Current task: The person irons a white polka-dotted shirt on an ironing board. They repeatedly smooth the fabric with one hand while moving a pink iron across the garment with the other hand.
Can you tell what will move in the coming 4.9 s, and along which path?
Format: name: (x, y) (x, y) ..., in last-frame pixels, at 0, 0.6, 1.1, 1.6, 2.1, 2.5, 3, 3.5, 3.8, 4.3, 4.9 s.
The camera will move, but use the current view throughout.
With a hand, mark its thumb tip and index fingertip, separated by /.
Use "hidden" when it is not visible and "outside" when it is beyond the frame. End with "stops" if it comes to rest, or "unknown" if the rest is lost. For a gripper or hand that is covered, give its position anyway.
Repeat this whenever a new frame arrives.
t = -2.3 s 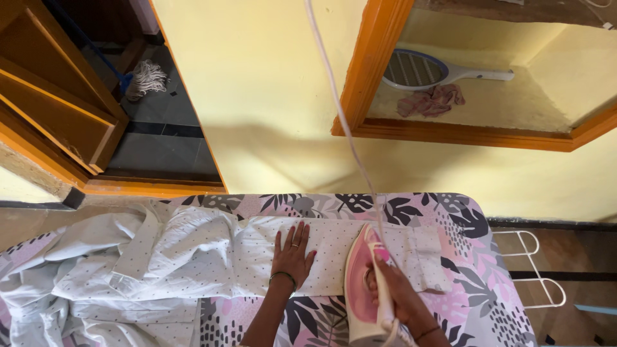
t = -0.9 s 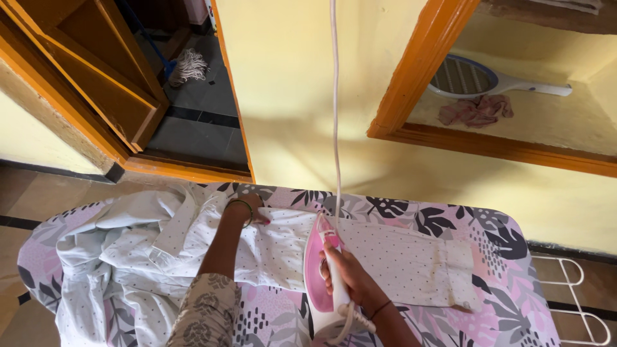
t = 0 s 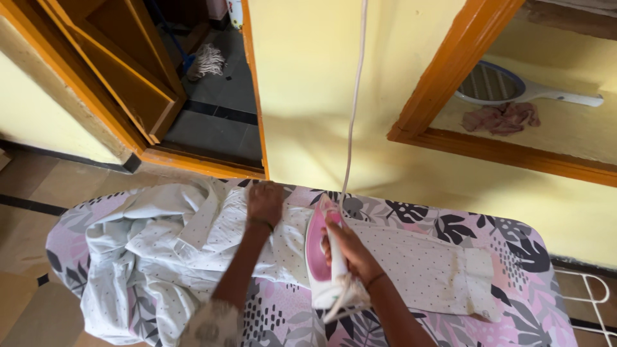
pink and white iron: (329, 255) (339, 267) (336, 257) (333, 278) (390, 267) (388, 259) (396, 295) (428, 265) (429, 286) (416, 283) (378, 259)
left hand: (281, 196)/(278, 188) (259, 255)/(267, 251) (206, 270)/(201, 260) (308, 225)/(306, 210) (314, 235)/(306, 211) (346, 250)/(337, 223) (343, 249)/(334, 221) (326, 245)/(316, 217) (298, 238)/(285, 214) (294, 241)/(285, 219) (287, 238)/(284, 220)
right hand: (328, 221)/(323, 234) (339, 234)/(334, 248) (335, 221)/(330, 237) (331, 245)/(327, 259) (402, 237)/(390, 247) (396, 228)/(388, 239) (405, 271)/(396, 281) (443, 233)/(430, 243) (446, 256)/(434, 266) (430, 252)/(418, 263) (386, 224)/(376, 236)

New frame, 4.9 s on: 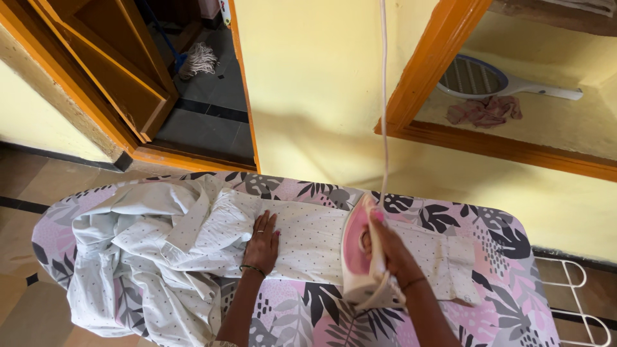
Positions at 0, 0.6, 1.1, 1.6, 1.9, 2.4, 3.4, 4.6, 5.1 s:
pink and white iron: (364, 251) (318, 234) (308, 260) (363, 270) (373, 243) (380, 280) (415, 256) (352, 280) (312, 234)
left hand: (276, 233)/(273, 215) (277, 233)/(273, 213) (276, 231)/(273, 212) (277, 232)/(270, 211) (324, 243)/(311, 216) (324, 247)/(312, 220) (322, 247)/(309, 221) (285, 244)/(277, 220) (275, 242)/(270, 221)
right hand: (373, 216)/(363, 229) (318, 200)/(315, 214) (305, 228)/(301, 241) (369, 239)/(361, 251) (382, 210)/(372, 223) (389, 252)/(380, 264) (431, 225)/(418, 237) (357, 249)/(348, 263) (308, 205)/(308, 211)

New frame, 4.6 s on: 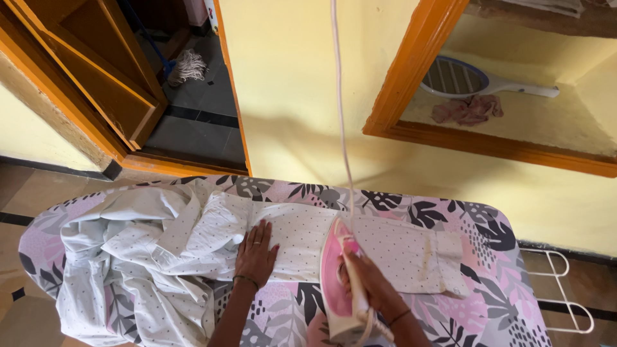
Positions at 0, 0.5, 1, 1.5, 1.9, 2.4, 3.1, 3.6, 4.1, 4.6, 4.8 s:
pink and white iron: (344, 279) (305, 235) (328, 277) (359, 282) (382, 246) (397, 279) (373, 284) (355, 252) (316, 252) (307, 282) (312, 278)
left hand: (278, 246)/(269, 222) (268, 244)/(263, 223) (270, 246)/(263, 223) (271, 247)/(262, 223) (269, 246)/(261, 222) (270, 244)/(262, 220) (297, 248)/(284, 221) (295, 248)/(288, 224) (281, 240)/(276, 219) (271, 238)/(272, 220) (281, 243)/(275, 221)
right hand: (348, 248)/(340, 263) (299, 206)/(300, 212) (328, 250)/(326, 260) (369, 249)/(361, 259) (396, 216)/(387, 227) (412, 249)/(402, 260) (384, 255)/(376, 266) (363, 218)/(355, 232) (314, 222)/(310, 231) (304, 255)/(302, 265) (313, 251)/(310, 260)

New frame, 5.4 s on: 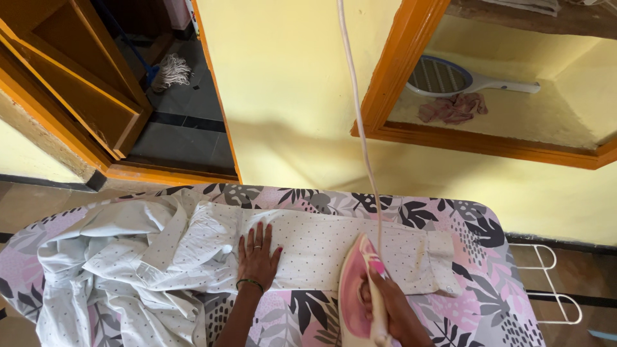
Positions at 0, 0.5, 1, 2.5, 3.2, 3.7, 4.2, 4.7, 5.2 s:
pink and white iron: (363, 294) (388, 243) (394, 293) (293, 269) (392, 300) (372, 241) (340, 273) (313, 277) (310, 253)
left hand: (280, 248)/(268, 223) (279, 248)/(267, 224) (295, 250)/(280, 224) (263, 242)/(258, 222) (293, 253)/(279, 227) (292, 252)/(278, 227) (288, 252)/(278, 228) (278, 246)/(273, 226) (276, 247)/(269, 227)
right hand: (374, 269)/(364, 279) (402, 209)/(392, 222) (408, 264)/(397, 274) (289, 240)/(285, 244) (403, 275)/(394, 285) (383, 208)/(374, 220) (345, 243)/(339, 255) (313, 250)/(307, 261) (310, 220)/(305, 233)

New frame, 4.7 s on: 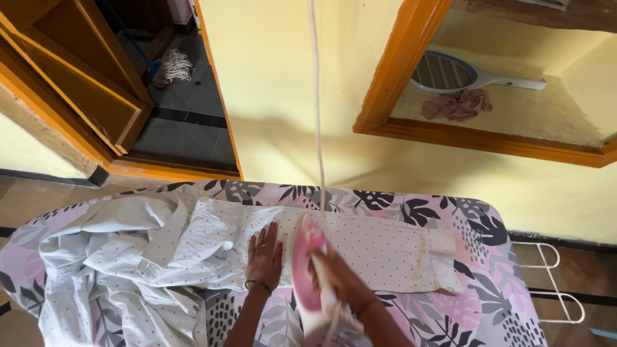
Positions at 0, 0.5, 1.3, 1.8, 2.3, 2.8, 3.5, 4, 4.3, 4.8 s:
pink and white iron: (314, 276) (311, 251) (384, 246) (386, 296) (368, 257) (343, 248) (328, 253) (393, 298) (393, 258) (371, 290)
left hand: (279, 244)/(275, 223) (277, 244)/(270, 225) (313, 253)/(300, 227) (313, 254)/(300, 228) (308, 250)/(296, 224) (298, 245)/(285, 221) (283, 241)/(278, 221) (309, 254)/(297, 227) (308, 252)/(295, 227) (302, 249)/(292, 224)
right hand: (314, 249)/(308, 259) (312, 219)/(306, 231) (397, 213)/(387, 225) (397, 270)/(388, 279) (379, 222)/(369, 235) (345, 212)/(339, 225) (331, 226)/(325, 238) (406, 275)/(396, 284) (408, 226)/(397, 237) (383, 260)/(372, 272)

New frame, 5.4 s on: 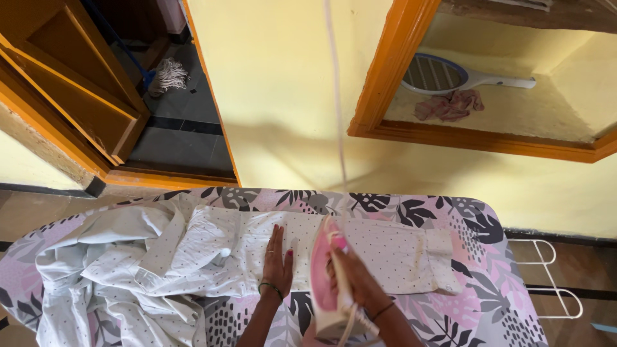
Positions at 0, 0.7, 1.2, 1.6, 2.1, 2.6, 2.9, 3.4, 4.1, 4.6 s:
pink and white iron: (332, 278) (310, 279) (339, 246) (367, 298) (373, 246) (386, 295) (395, 248) (393, 297) (380, 280) (361, 247)
left hand: (289, 251)/(280, 228) (270, 248)/(269, 229) (297, 254)/(289, 231) stops
right hand: (335, 245)/(328, 260) (306, 244)/(303, 255) (346, 213)/(337, 226) (374, 269)/(366, 281) (384, 213)/(375, 225) (398, 267)/(387, 278) (409, 213)/(399, 225) (400, 269)/(398, 287) (378, 267)/(394, 253) (359, 228)/(375, 215)

